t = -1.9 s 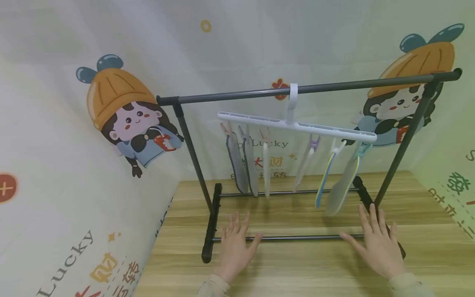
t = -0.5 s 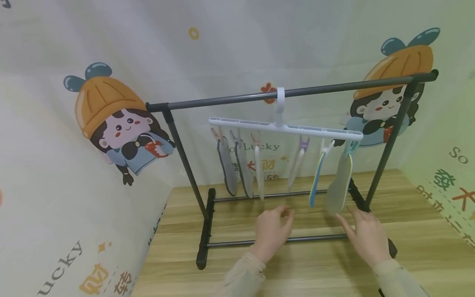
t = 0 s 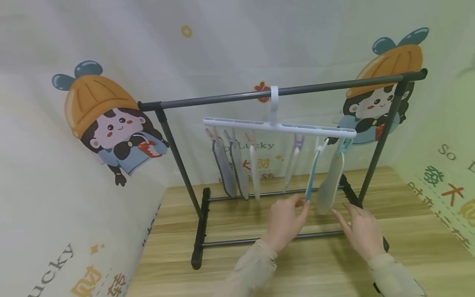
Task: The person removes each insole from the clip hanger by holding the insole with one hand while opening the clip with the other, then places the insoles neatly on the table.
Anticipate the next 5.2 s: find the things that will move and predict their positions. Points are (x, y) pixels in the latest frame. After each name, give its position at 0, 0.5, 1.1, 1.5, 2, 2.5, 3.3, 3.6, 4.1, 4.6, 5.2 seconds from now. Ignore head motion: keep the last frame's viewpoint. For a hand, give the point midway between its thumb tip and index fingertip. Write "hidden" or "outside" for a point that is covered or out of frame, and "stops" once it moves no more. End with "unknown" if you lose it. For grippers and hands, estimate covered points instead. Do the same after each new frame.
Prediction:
beige insole with blue and yellow underside: (331, 182) (331, 182) (331, 182) (331, 182) (331, 182) (331, 182) (331, 182) (331, 182) (353, 181) (349, 183) (349, 188)
left hand: (298, 196) (308, 189) (319, 177) (322, 169) (326, 161) (328, 154) (329, 144) (330, 143) (337, 146) (338, 154) (333, 159)
right hand: (326, 203) (325, 200) (324, 198) (322, 196) (322, 196) (323, 195) (321, 192) (320, 191) (320, 198) (321, 202) (321, 203)

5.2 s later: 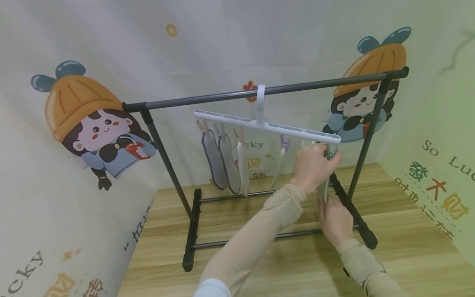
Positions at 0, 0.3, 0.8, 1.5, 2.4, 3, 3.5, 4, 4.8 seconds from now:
beige insole with blue and yellow underside: (324, 188) (326, 188) (330, 186) (334, 197) (333, 205) (336, 206) (348, 213) (355, 221) (375, 226)
left hand: (320, 157) (320, 157) (318, 156) (316, 156) (322, 155) (321, 165) (316, 171) (310, 177) (300, 187)
right hand: (311, 201) (312, 202) (317, 204) (323, 208) (325, 214) (327, 221) (340, 224) (349, 224) (374, 226)

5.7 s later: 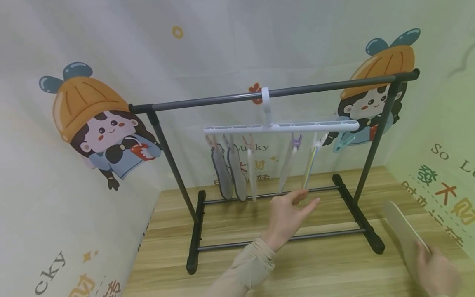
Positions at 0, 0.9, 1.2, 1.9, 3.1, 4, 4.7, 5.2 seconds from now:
beige insole with blue and yellow underside: (407, 239) (410, 246) (412, 246) (410, 245) (419, 259) stops
left hand: (304, 192) (299, 195) (298, 195) (295, 195) (292, 184) (297, 167) (301, 156) (306, 149)
right hand: (404, 237) (408, 242) (411, 241) (395, 236) (340, 209) (313, 198) (305, 192) (301, 191)

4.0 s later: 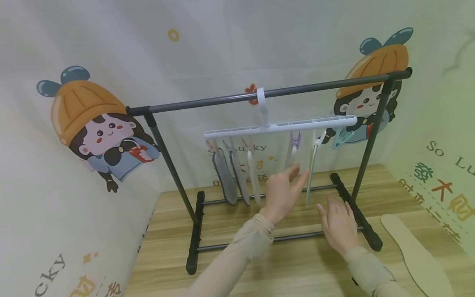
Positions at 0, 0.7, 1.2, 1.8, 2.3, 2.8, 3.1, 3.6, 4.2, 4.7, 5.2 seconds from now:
beige insole with blue and yellow underside: (312, 172) (312, 172) (312, 172) (312, 172) (309, 179) (309, 178) (309, 179) (310, 181) (310, 181) (312, 186) (318, 194)
left hand: (294, 166) (298, 155) (302, 148) (305, 142) (311, 141) (313, 142) (312, 141) (309, 147) stops
right hand: (311, 197) (302, 191) (299, 190) (297, 189) (297, 185) (299, 186) (299, 186) (300, 187) (301, 189) (304, 200) (310, 213)

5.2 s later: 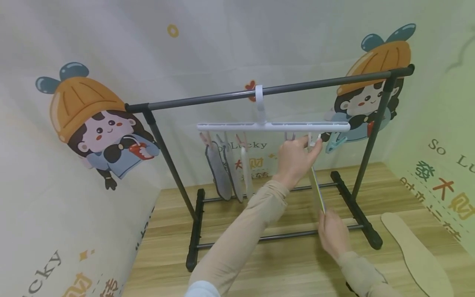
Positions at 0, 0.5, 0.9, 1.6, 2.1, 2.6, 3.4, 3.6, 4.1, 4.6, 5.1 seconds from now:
beige insole with blue and yellow underside: (318, 192) (320, 193) (319, 195) (330, 201) (346, 206) (378, 220) (403, 240) (406, 243) (410, 243) (410, 246) (418, 252)
left hand: (307, 143) (306, 144) (307, 149) (292, 163) (280, 168) (271, 172) (265, 184) (264, 185) (262, 187) stops
right hand: (310, 211) (313, 213) (312, 213) (326, 215) (344, 213) (377, 219) (406, 233) (409, 236) (416, 241) (410, 239) (376, 221)

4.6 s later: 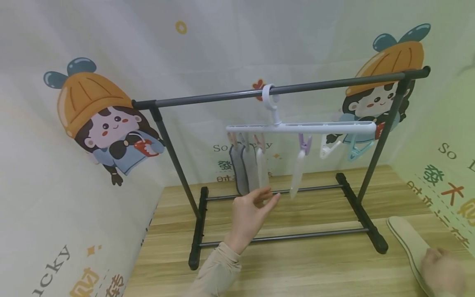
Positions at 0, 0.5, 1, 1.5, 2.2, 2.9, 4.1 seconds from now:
beige insole with blue and yellow underside: (417, 251) (426, 258) stops
left hand: (268, 189) (268, 189) (269, 186) (272, 179) (274, 169) (279, 162) (291, 147)
right hand: (416, 243) (382, 225) (355, 209) (331, 199) (305, 189) (294, 186) (285, 182)

